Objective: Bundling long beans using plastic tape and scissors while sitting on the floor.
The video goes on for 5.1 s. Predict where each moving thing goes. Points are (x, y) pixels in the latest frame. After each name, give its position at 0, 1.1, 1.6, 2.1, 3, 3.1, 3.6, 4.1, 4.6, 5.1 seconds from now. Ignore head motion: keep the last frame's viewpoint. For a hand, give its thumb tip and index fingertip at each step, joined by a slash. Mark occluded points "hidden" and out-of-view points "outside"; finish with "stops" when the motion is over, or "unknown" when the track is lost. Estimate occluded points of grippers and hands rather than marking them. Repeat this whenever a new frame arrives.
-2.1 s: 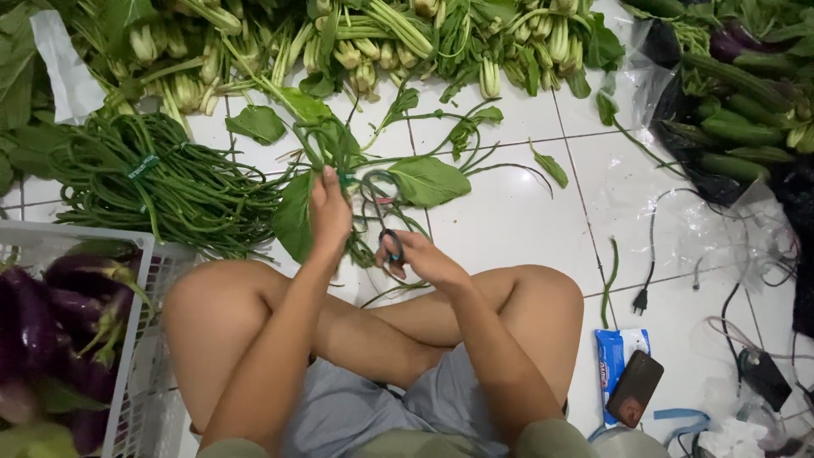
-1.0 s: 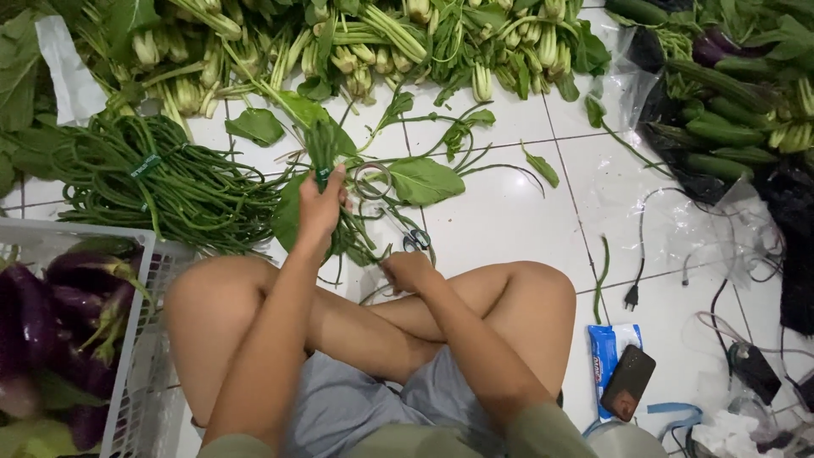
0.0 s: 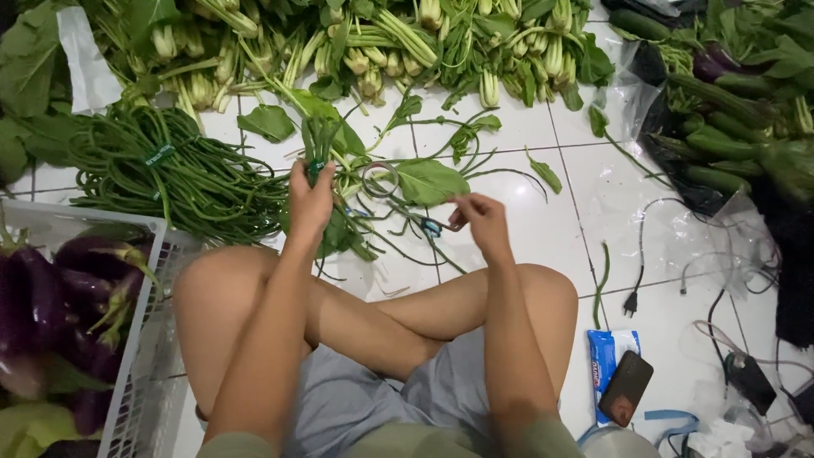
taped bundle of long beans: (317, 170) (148, 148) (166, 145) stops
bunch of loose long beans: hidden hidden hidden (399, 188) (408, 176) (409, 176) (409, 176) (412, 178) (408, 174) (379, 150)
left hand: (327, 164)/(314, 164) (180, 145)/(104, 152) (320, 155)/(286, 124) (380, 177)/(376, 180) (395, 173)/(397, 191) (396, 175)/(395, 190) (401, 190)/(403, 180) (402, 184)/(405, 169) (396, 173)/(394, 181) (373, 164)/(380, 174)
right hand: (459, 199)/(451, 201) (432, 206)/(418, 199) (422, 227)/(406, 201) (441, 204)/(434, 196) (459, 180)/(466, 172) (464, 176)/(472, 172) (515, 144)/(524, 137) (437, 182)/(430, 177) (438, 182)/(424, 181) (486, 199)/(493, 179)

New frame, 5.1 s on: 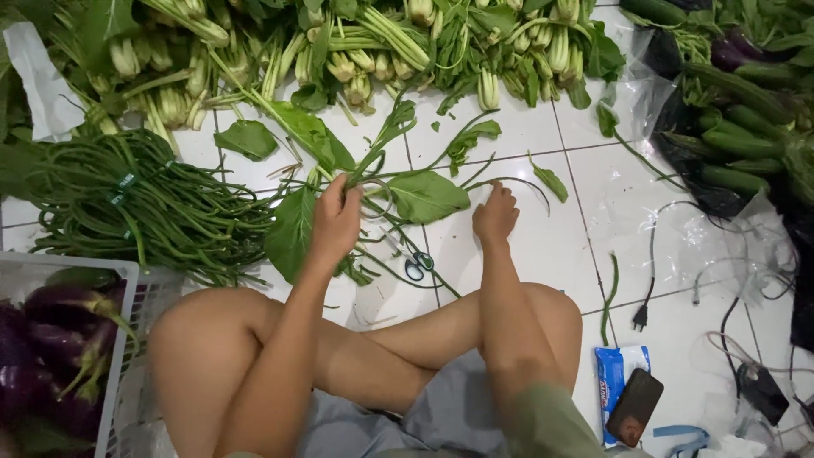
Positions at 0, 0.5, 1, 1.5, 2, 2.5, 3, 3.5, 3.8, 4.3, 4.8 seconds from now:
bunch of loose long beans: (362, 172) (362, 174) (361, 171) (386, 180) (393, 181) (344, 137) (331, 131) (312, 137) (366, 162) (377, 171) (325, 157)
left hand: (356, 188)/(365, 197) (358, 185)/(366, 202) (361, 180)/(366, 195) (387, 191)/(393, 194) (389, 189)/(399, 200) (346, 152)/(358, 161) (334, 145)/(347, 157) (313, 147)/(329, 164) (375, 174)/(382, 184) (377, 179)/(369, 183) (326, 159)/(339, 183)
right hand: (483, 208)/(491, 185) (478, 211)/(481, 209) (533, 179)/(532, 176) (499, 211)/(497, 208) (484, 159)/(475, 155) (448, 169)/(436, 159) (464, 135)/(460, 132) (520, 148)/(511, 148) (467, 205)/(460, 204) (484, 169)/(480, 160) (479, 211)/(473, 188)

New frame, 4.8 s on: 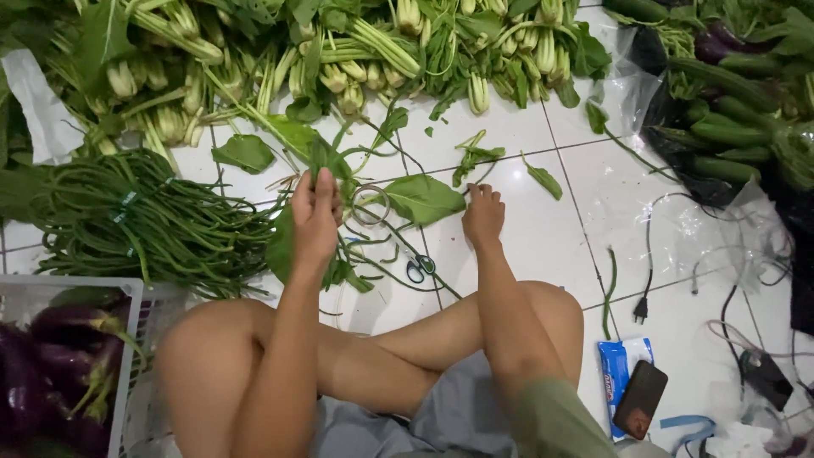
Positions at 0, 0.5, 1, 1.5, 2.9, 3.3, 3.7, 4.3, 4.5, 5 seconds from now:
bunch of loose long beans: (320, 165) (322, 160) (331, 167) (412, 201) (416, 197) (402, 197) stops
left hand: (321, 168)/(335, 191) (333, 167)/(339, 180) (352, 175)/(328, 168) (404, 213)/(413, 225) (387, 227)/(396, 234) (425, 245)/(398, 222) (412, 236)/(388, 221) (390, 219)/(367, 178) (355, 203)/(366, 192) (355, 205)/(370, 198)
right hand: (476, 210)/(469, 188) (501, 193)/(506, 191) (546, 195)/(550, 194) (470, 203)/(471, 199) (441, 214)/(449, 226) (412, 214)/(408, 227) (424, 207)/(426, 216) (418, 215)/(414, 223) stops

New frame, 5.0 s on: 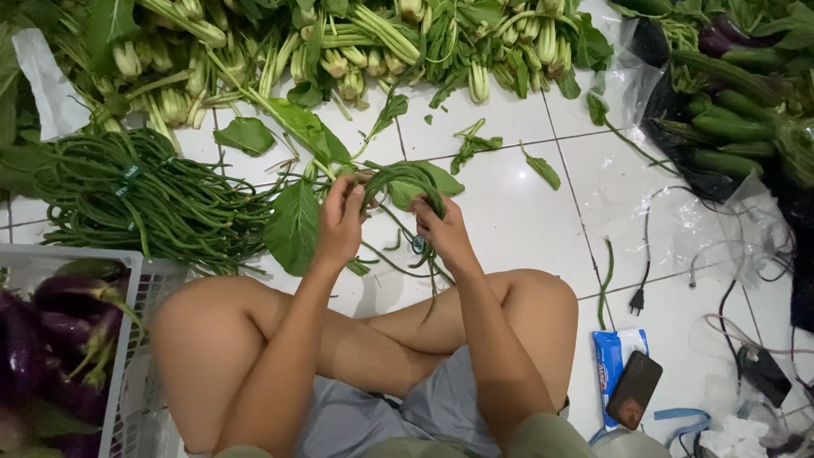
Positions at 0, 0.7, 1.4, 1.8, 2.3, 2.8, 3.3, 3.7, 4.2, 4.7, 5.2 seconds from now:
bunch of loose long beans: (406, 176) (404, 176) (412, 176) (394, 179) (390, 176) (369, 167) (340, 164) (388, 173) (412, 191) (400, 199) (402, 193)
left hand: (357, 187)/(372, 181) (355, 179)/(374, 184) (396, 202)/(378, 192) (364, 185)/(365, 205) (368, 184)/(361, 190) (348, 171)/(349, 190) (341, 171)/(354, 185) (370, 184)/(384, 191) (396, 201)/(407, 216) (387, 199)/(384, 225) (414, 244)/(389, 204)
right hand: (416, 201)/(411, 206) (429, 195)/(419, 206) (455, 186)/(438, 204) (429, 198)/(415, 205) (418, 205)/(419, 178) (437, 199)/(422, 181) (467, 191)/(451, 190) (386, 226)/(391, 218) (449, 185)/(449, 182) (446, 222)/(440, 163) (412, 201)/(421, 212)

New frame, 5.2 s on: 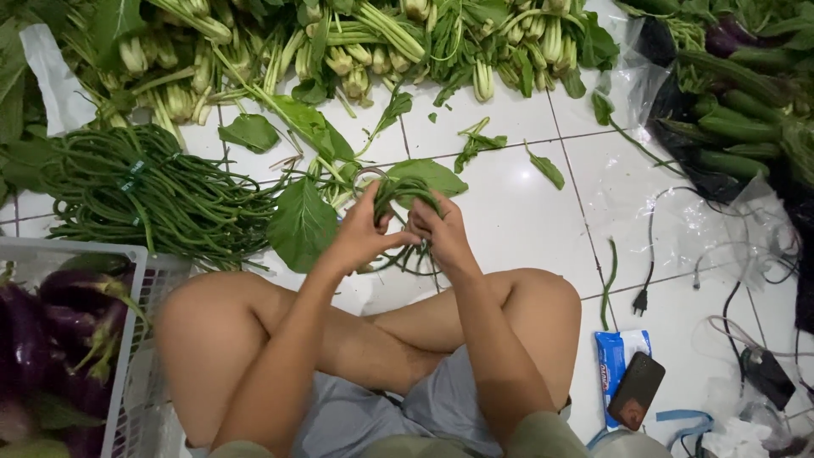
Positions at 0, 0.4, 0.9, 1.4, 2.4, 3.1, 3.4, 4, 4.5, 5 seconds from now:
roll of green plastic tape: (370, 184) (370, 184) (370, 184) (372, 186) (366, 193) (366, 191) (361, 193) (373, 190) (374, 191) (394, 189)
bunch of loose long beans: (406, 191) (401, 192) (392, 195) (330, 180) (314, 179) (313, 181) (314, 182) (338, 191) (338, 191) (358, 193)
left hand: (417, 242)/(392, 202) (425, 233)/(398, 204) (408, 225)/(391, 205) (334, 196)/(331, 182) (356, 175)/(351, 187) (355, 181)/(355, 188) (364, 184)/(354, 191) (387, 195)/(378, 200) (383, 193)/(376, 200) (389, 209)/(375, 210)
right hand: (415, 199)/(424, 210) (408, 199)/(403, 197) (393, 201)/(384, 191) (384, 200)/(381, 189) (368, 230)/(375, 219) (371, 223)/(374, 220) (383, 218)/(374, 213) (379, 211)/(380, 215) (382, 213)/(382, 215) (399, 198)/(403, 200)

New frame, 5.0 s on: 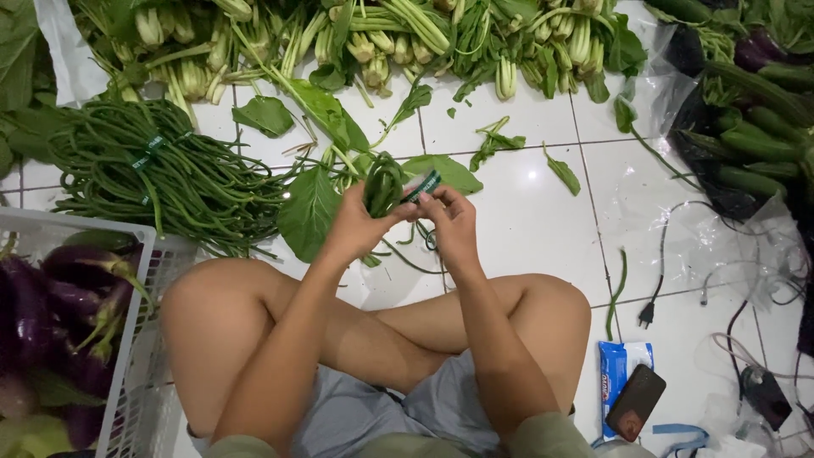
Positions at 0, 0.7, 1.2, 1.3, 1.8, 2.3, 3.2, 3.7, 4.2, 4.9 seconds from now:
roll of green plastic tape: (421, 187) (407, 194) (406, 193) (408, 194) (406, 194) (406, 194) (394, 181) (394, 187) (399, 190) (400, 198)
bunch of loose long beans: (382, 187) (365, 177) (369, 181) (372, 181) (378, 181) (380, 183) (360, 179) (366, 191) (378, 199) (383, 203)
left hand: (412, 206)/(397, 206) (391, 182)/(381, 182) (406, 189)/(402, 196) (408, 188)/(404, 199) (410, 193)/(397, 204) (410, 191)/(397, 206) (395, 177)/(384, 188) (401, 187)/(387, 185) (407, 198)/(392, 192) (410, 201)/(395, 200)
right hand: (422, 195)/(426, 197) (416, 211)/(414, 206) (410, 207)/(403, 214) (408, 208)/(403, 212) (412, 214)/(404, 212) (412, 213)/(404, 213) (423, 205)/(415, 188) (413, 203)/(414, 199) (413, 207)/(414, 204) (416, 211)/(412, 210)

